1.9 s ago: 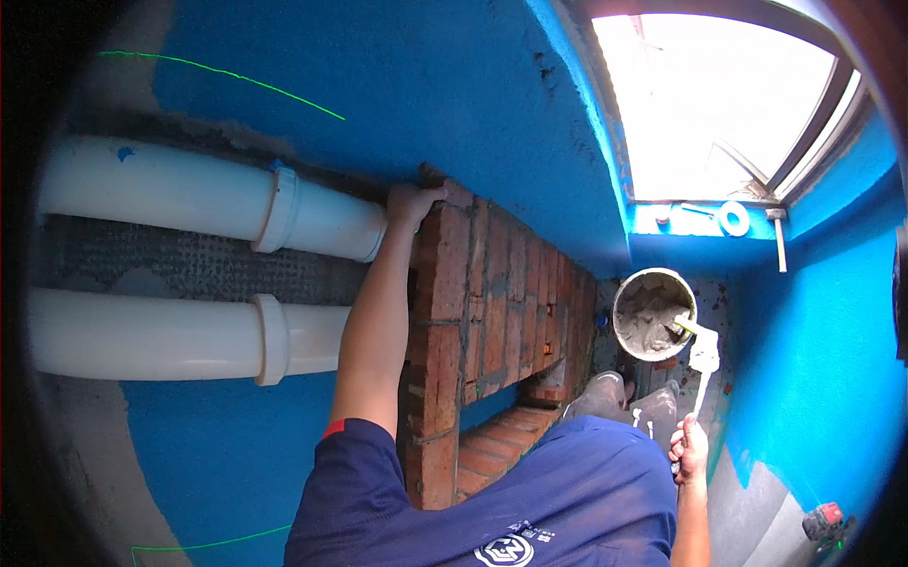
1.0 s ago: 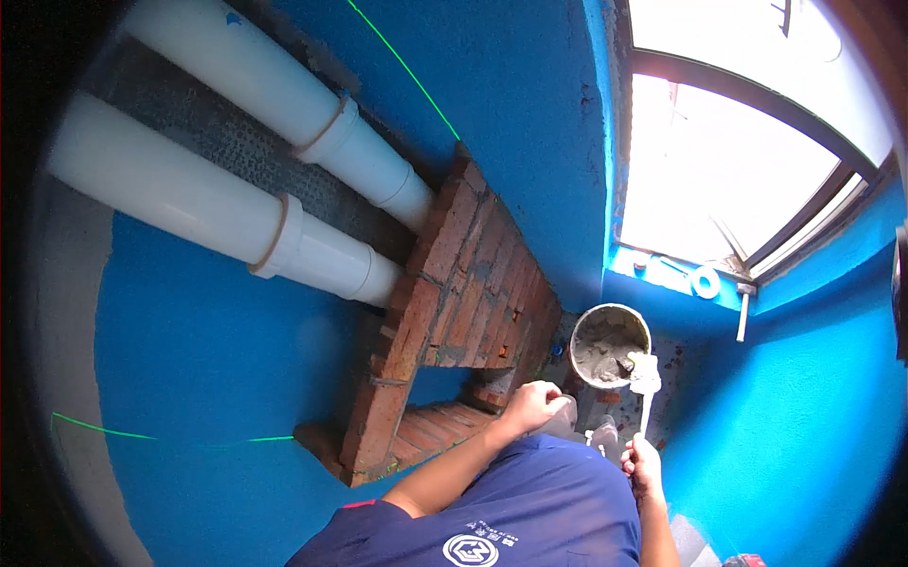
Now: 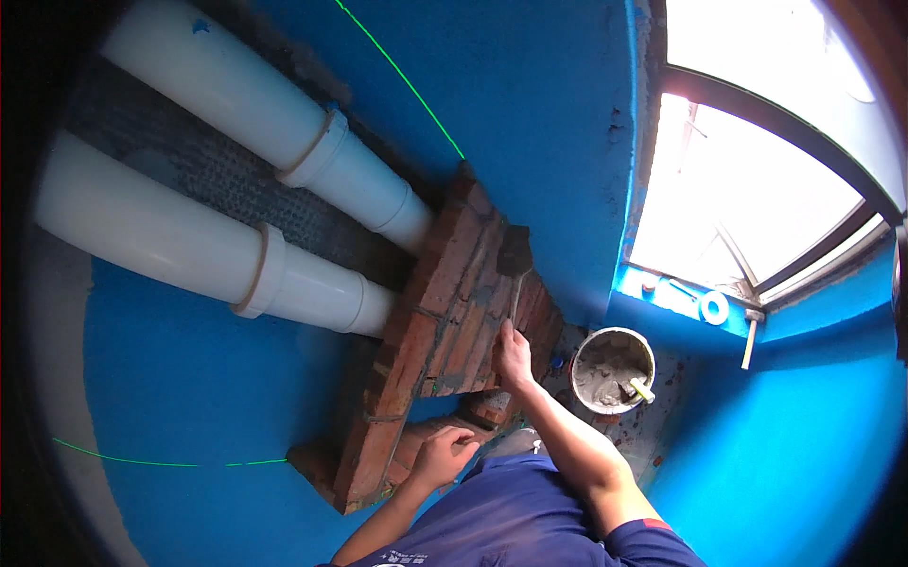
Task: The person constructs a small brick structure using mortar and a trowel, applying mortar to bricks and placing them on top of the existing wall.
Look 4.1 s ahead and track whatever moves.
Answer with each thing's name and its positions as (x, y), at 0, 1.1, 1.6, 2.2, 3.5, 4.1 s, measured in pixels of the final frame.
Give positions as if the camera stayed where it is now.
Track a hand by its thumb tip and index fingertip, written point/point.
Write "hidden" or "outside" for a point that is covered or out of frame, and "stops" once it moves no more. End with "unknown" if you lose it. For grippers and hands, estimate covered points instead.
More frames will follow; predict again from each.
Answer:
narrow all-metal brick trowel: (516, 274) (480, 261) (521, 389) (515, 453) (532, 440) (543, 425)
rectangular trowel with green handle: (634, 386) (634, 386) (634, 386) (629, 380) (614, 386) (617, 398)
left hand: (476, 443)/(471, 434) (467, 438)/(465, 429) (534, 421)/(541, 425) (516, 481)/(519, 488) (533, 471)/(528, 479) (537, 459)/(527, 468)
right hand: (506, 321)/(497, 339) (478, 327)/(471, 349) (539, 442)/(534, 452) (626, 393)/(626, 391) (625, 399)/(627, 400) (637, 433)/(639, 426)

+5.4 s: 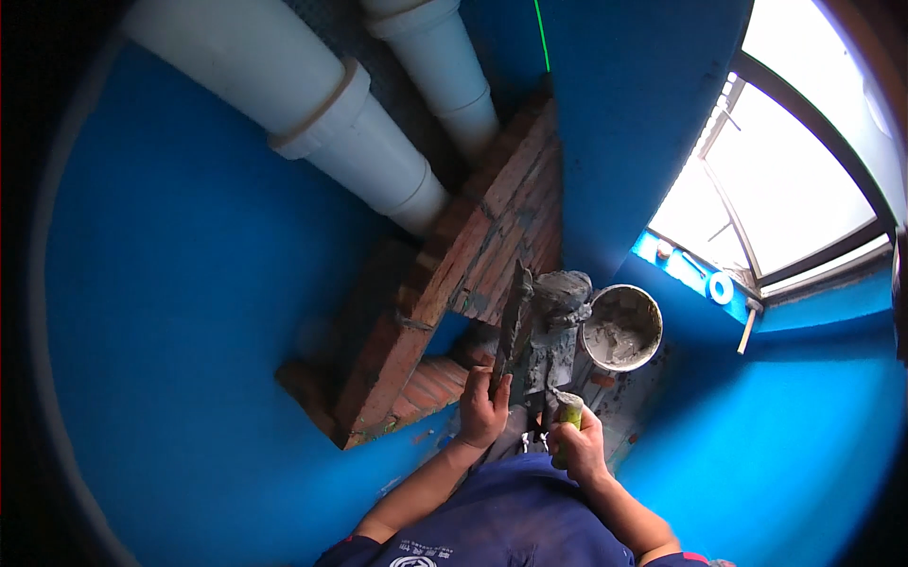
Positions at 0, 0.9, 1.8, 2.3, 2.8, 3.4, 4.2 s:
narrow all-metal brick trowel: (511, 335) (492, 396) (492, 460) (483, 456) (480, 463) (482, 491) (466, 476)
rectangular trowel with green handle: (550, 354) (588, 307) (637, 312) (627, 239) (635, 189) (624, 189) (642, 343)
left hand: (509, 379)/(500, 376) (491, 438)/(484, 439) (507, 497)/(503, 507) (498, 493)/(492, 504) (494, 497)/(488, 509) (496, 504)/(491, 516) (472, 508)/(465, 518)
right hand: (556, 427)/(555, 417) (609, 388)/(603, 374) (670, 376)/(673, 359) (662, 321)/(667, 299) (678, 276)/(682, 257) (671, 261)/(671, 248) (647, 393)/(655, 385)

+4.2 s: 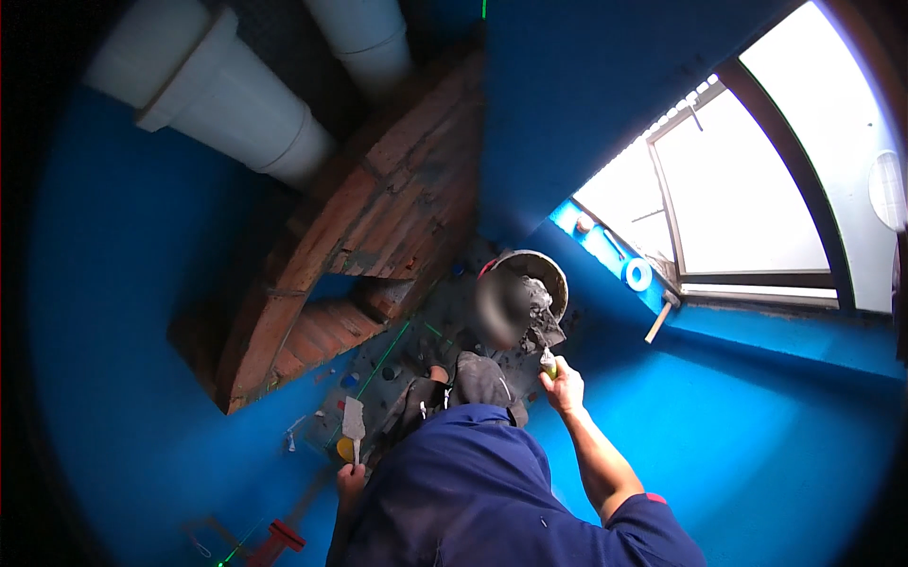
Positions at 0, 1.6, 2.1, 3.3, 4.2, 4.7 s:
narrow all-metal brick trowel: (355, 431) (357, 440) (358, 436) (360, 441) (364, 447) (354, 446)
rectangular trowel with green handle: (539, 322) (564, 230) (513, 123) (501, 151) (468, 198) (407, 191)
left hand: (361, 465)/(355, 474) (371, 464)/(364, 477) (370, 453)/(361, 469) (378, 437)/(371, 452) (377, 449)/(372, 463) (373, 461)/(370, 475)
right hand: (540, 372)/(550, 364) (559, 334)/(554, 317) (461, 196)/(480, 185) (489, 201)/(503, 182) (464, 236)/(472, 209) (426, 237)/(432, 218)

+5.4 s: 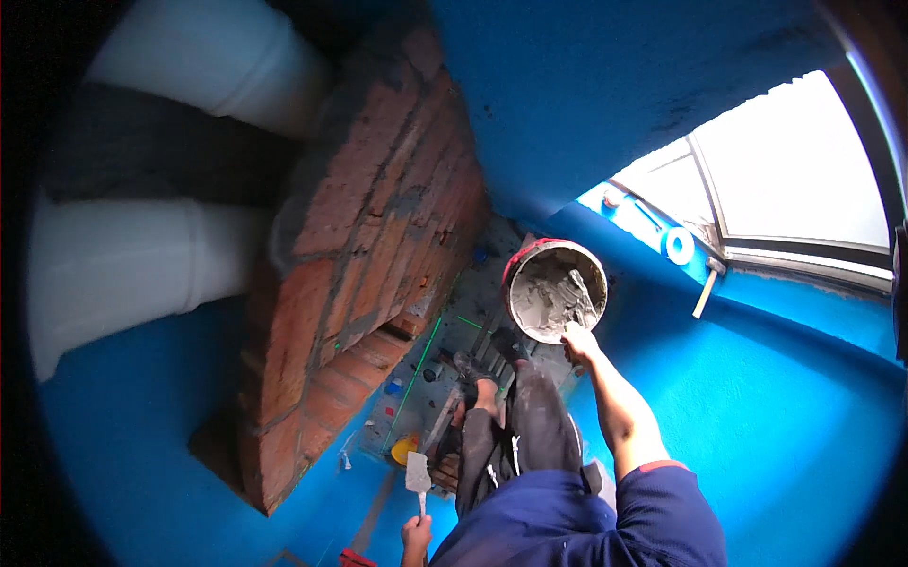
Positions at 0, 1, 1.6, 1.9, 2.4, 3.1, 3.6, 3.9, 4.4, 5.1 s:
narrow all-metal brick trowel: (420, 483) (416, 473) (410, 496) (414, 506) (407, 484) (402, 492) (399, 487) (405, 494) (421, 510) (422, 465)
rectangular trowel with green handle: (577, 301) (542, 331) (393, 226) (406, 250) (440, 285) (405, 311) (559, 291) (584, 314) (563, 298) (502, 312)
left hand: (429, 516)/(426, 528) (428, 505)/(425, 514) (425, 523)/(429, 530) (433, 527)/(434, 536) (424, 508)/(425, 517) (421, 515)/(422, 523) (416, 509)/(419, 519) (418, 521)/(419, 530) (433, 539)/(431, 547) (433, 496)/(431, 506)
right hand: (561, 337)/(562, 344) (581, 372)/(580, 369) (378, 346)/(396, 319) (389, 335)/(414, 312) (452, 352)/(479, 336) (421, 355)/(427, 336) (532, 353)/(548, 339) (584, 355)/(590, 346) (558, 312)/(560, 314) (550, 397)/(549, 384)

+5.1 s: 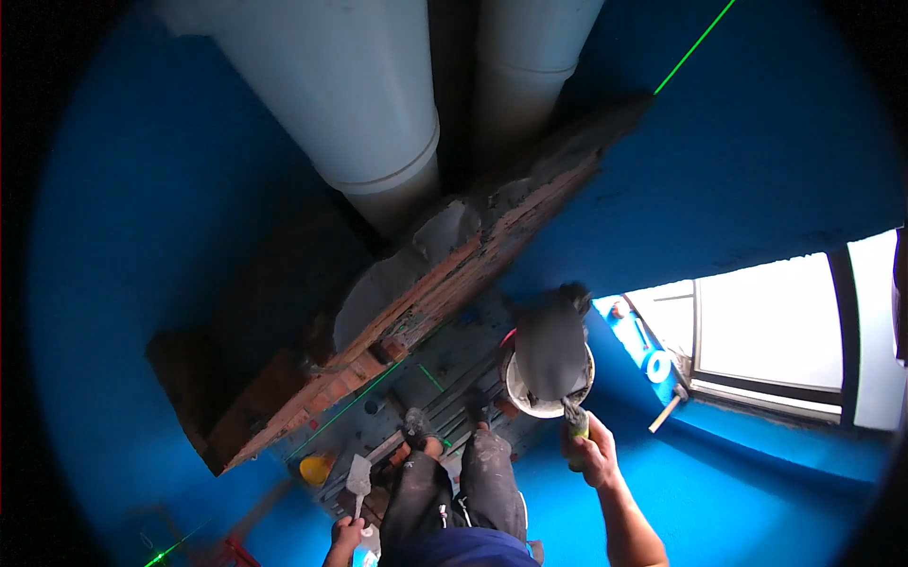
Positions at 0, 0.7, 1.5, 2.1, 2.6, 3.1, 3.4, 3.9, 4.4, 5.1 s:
narrow all-metal brick trowel: (359, 486) (322, 490) (318, 478) (335, 474) (328, 488) (319, 525) (339, 542) (355, 504) (341, 485) (350, 504)
rectangular trowel with green handle: (553, 354) (572, 238) (527, 290) (423, 318) (533, 393) (550, 378) (541, 368) (547, 390) (521, 410) (393, 386)
left hand: (361, 521)/(354, 530) (330, 514)/(332, 519) (322, 506)/(317, 513) (339, 502)/(336, 511) (335, 517)/(333, 527) (322, 553)/(322, 561) outside (358, 540)/(359, 547) (350, 514)/(350, 524) (363, 529)/(363, 536)
right hand: (575, 434)/(569, 426) (508, 295)/(531, 283) (485, 348)/(514, 343) (413, 378)/(425, 354) (503, 442)/(517, 433) (562, 391)/(560, 401) (532, 375)/(538, 382) (579, 405)/(583, 401) (469, 530)/(477, 506) (380, 453)/(387, 435)

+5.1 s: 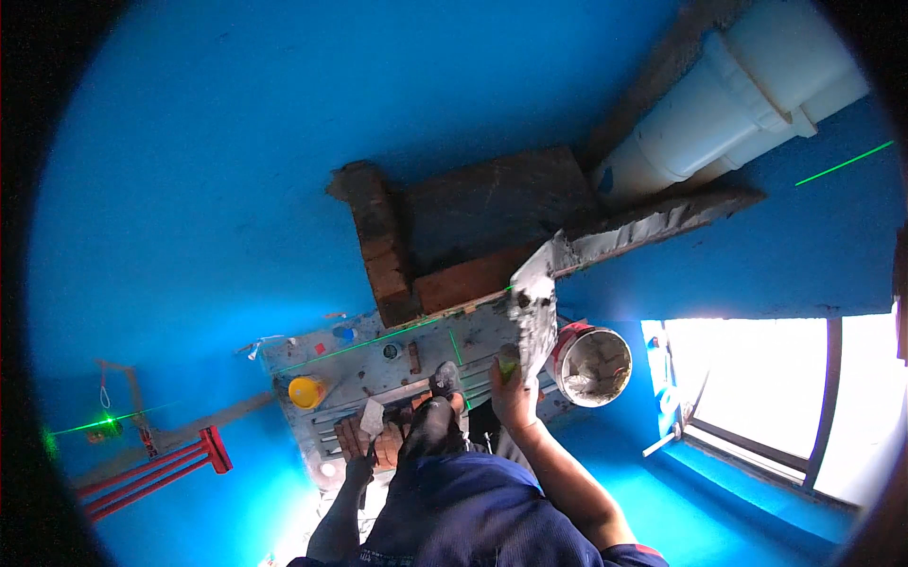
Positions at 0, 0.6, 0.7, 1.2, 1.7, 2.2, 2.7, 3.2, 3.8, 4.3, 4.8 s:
narrow all-metal brick trowel: (372, 428) (377, 422) (383, 424) (382, 439) (384, 427) (382, 429) (380, 439) (376, 415) (381, 441) (388, 428) (378, 451)
rectangular trowel with green handle: (533, 312) (536, 320) (527, 291) (500, 338) (640, 242) (608, 236) (691, 205) (602, 242) (500, 242) (445, 271) (434, 275)
left hand: (375, 458)/(372, 465) (384, 458)/(381, 462) (388, 456)/(387, 460) (390, 463)/(388, 472) (392, 451)/(393, 460) (394, 452)/(396, 461) (392, 442)/(393, 447) (386, 437)/(388, 439) (394, 461)/(397, 461) (398, 447)/(402, 459) (396, 472)/(399, 474)
right hand: (492, 368)/(506, 354) (497, 393)/(512, 370) (492, 366)/(513, 346) (499, 392)/(503, 371) (633, 373)/(644, 334) (657, 316)/(659, 289) (718, 306)/(724, 295) (623, 325)/(634, 313) (529, 397)/(530, 365) (427, 369)/(449, 337) (393, 341)/(416, 325)

